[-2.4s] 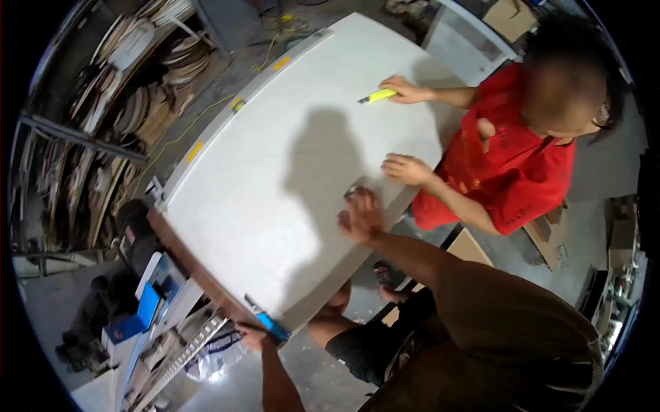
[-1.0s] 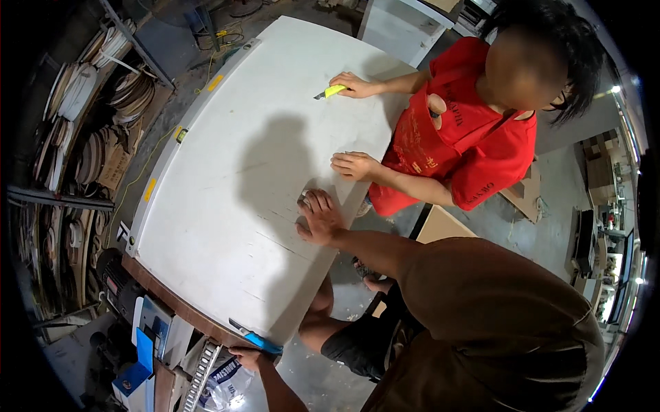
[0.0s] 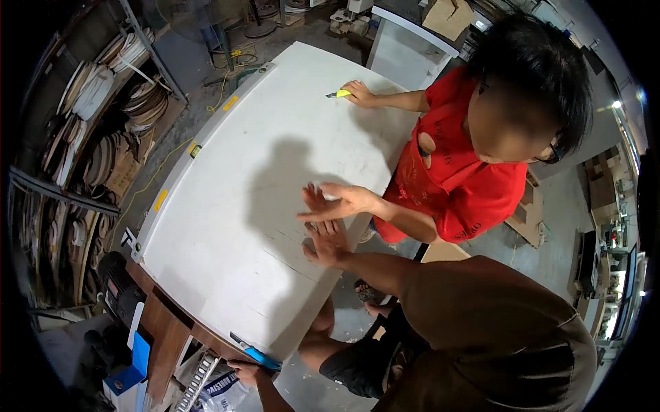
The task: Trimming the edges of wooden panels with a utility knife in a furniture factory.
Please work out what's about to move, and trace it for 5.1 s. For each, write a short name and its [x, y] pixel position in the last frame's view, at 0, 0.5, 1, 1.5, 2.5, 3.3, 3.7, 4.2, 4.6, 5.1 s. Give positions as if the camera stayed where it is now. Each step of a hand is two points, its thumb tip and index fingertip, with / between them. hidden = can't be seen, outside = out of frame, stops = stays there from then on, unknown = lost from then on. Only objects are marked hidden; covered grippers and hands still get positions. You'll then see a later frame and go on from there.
brown wood-grain panel: [163, 338] [163, 338] [163, 338] [163, 338] [163, 338] [185, 292] [203, 279] [320, 225] [326, 224] [354, 195]
left hand: [225, 359]/[241, 363] [225, 358]/[242, 364] [230, 360]/[245, 365] [230, 360]/[243, 363] [233, 363]/[245, 363] [179, 338]/[187, 329] [195, 312]/[202, 305] [291, 279]/[280, 273] [293, 280]/[285, 268] [299, 264]/[268, 264]
right hand: [306, 246]/[310, 222] [306, 245]/[309, 222] [309, 242]/[312, 218] [310, 242]/[311, 219] [314, 243]/[315, 220] [305, 253]/[308, 230] [298, 248]/[303, 228] [327, 181]/[341, 166] [339, 153]/[335, 153] [324, 160]/[317, 157]

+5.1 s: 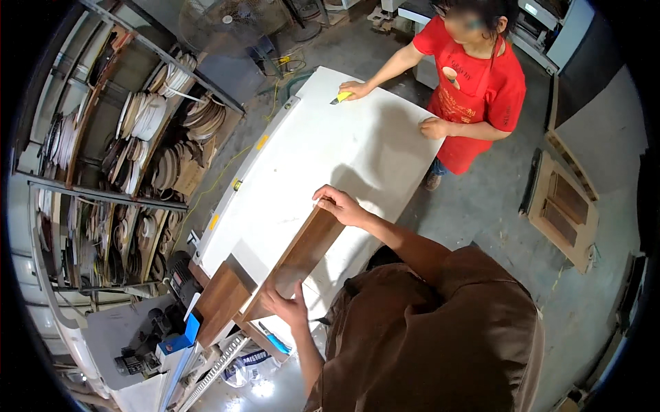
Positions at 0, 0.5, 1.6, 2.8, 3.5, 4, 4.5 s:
brown wood-grain panel: [296, 260] [312, 260] [323, 263] [319, 276] hidden hidden hidden
brown wood-grain panel: [220, 303] [220, 303] [220, 303] [237, 292] hidden hidden hidden
left hand: [299, 280]/[274, 279] [302, 278]/[294, 274] [298, 284]/[292, 275] [295, 229]/[292, 231] [288, 296]/[277, 293] [266, 321]/[251, 317] [267, 320]/[252, 315]
right hand: [318, 202]/[315, 199] [349, 220]/[342, 214] [332, 263]/[322, 249] [340, 262]/[318, 242] [328, 253]/[325, 233] [352, 231]/[350, 203] [356, 224]/[359, 195]

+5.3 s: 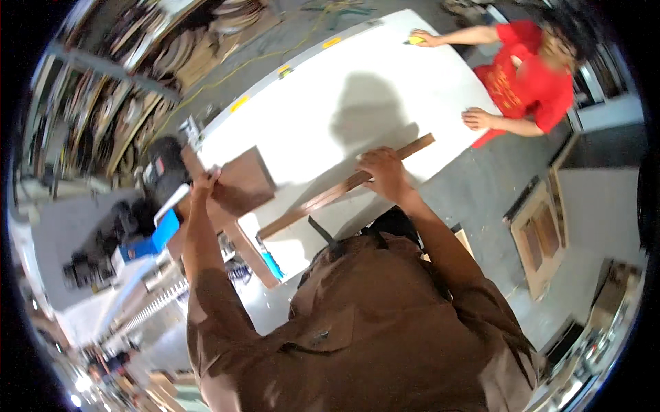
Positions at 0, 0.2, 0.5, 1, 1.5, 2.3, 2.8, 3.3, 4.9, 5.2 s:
brown wood-grain panel: [227, 196] [244, 175] [305, 159] hidden hidden hidden hidden hidden hidden hidden
brown wood-grain panel: hidden hidden hidden hidden [229, 205] [229, 205] [229, 205] [229, 205] [290, 152] [347, 144]
stack of brown wood-grain panels: [342, 188] [346, 186] [350, 182] [352, 181] [348, 183] [347, 182] [345, 182] [347, 182] [346, 182] [361, 175]
left hand: [221, 171]/[213, 170] [240, 152]/[232, 156] [308, 127]/[297, 129] [358, 187]/[346, 172] [289, 231]/[264, 214] [277, 236]/[256, 224] [275, 236]/[258, 225] [274, 235]/[256, 226] [286, 120]/[277, 127] [350, 117]/[341, 121]
right hand: [364, 182]/[359, 165] [360, 186]/[357, 165] [363, 184]/[352, 154] [363, 185]/[357, 157] [403, 166]/[406, 134] [417, 146]/[423, 129] [416, 144]/[423, 134] [417, 143]/[424, 134] [364, 187]/[360, 164] [361, 188]/[359, 158]

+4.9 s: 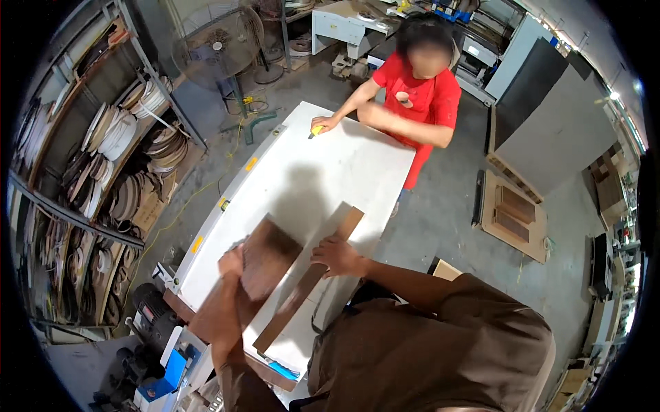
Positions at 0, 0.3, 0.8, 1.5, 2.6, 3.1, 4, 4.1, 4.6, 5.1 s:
brown wood-grain panel: [251, 276] [288, 254] hidden hidden hidden hidden hidden hidden hidden hidden
stack of brown wood-grain panels: [309, 279] [318, 268] [307, 275] [307, 279] [307, 278] [307, 277] [308, 278] [308, 278] [307, 281] [301, 290]
left hand: [240, 247]/[237, 255] [289, 225]/[285, 231] [313, 290]/[295, 272] [274, 345]/[243, 341] [276, 343]/[252, 340] [274, 343]/[252, 342] [275, 345]/[254, 340] [273, 345]/[252, 341] [277, 346]/[252, 343] [289, 329]/[263, 320]
right hand: [326, 277]/[313, 260] [324, 279]/[310, 256] [321, 280]/[308, 254] [352, 240]/[341, 205] [351, 232]/[349, 202] [350, 228]/[348, 203] [350, 228]/[350, 203] [350, 228]/[350, 203] [353, 228]/[353, 205] [335, 261]/[319, 221]

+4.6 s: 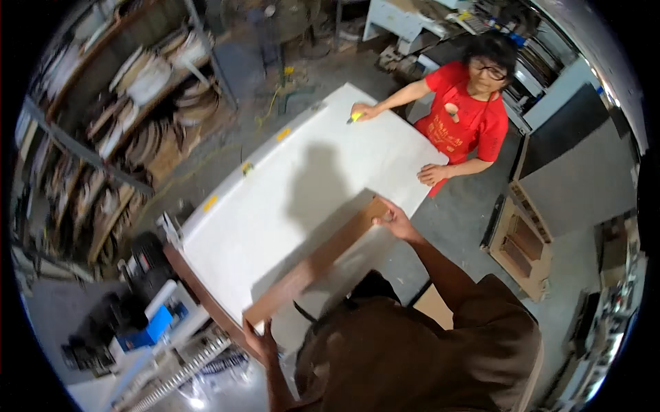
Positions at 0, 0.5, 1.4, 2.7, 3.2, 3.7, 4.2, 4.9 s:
stack of brown wood-grain panels: [317, 264] [310, 272] [311, 270] [315, 265] [318, 263] [319, 252] [406, 242] [471, 222]
left hand: [270, 322]/[246, 314] [288, 308]/[263, 294] [327, 274]/[290, 253] [294, 272]/[258, 255] [316, 284]/[291, 259] [309, 279]/[291, 263] [392, 252]/[382, 230] [468, 193]/[454, 200]
right hand: [374, 222]/[378, 198] [350, 250]/[344, 207] [335, 259]/[325, 241] [330, 268]/[322, 245] [325, 271]/[316, 249] [361, 279]/[359, 267] [391, 273]/[385, 261] [491, 239]/[477, 242]

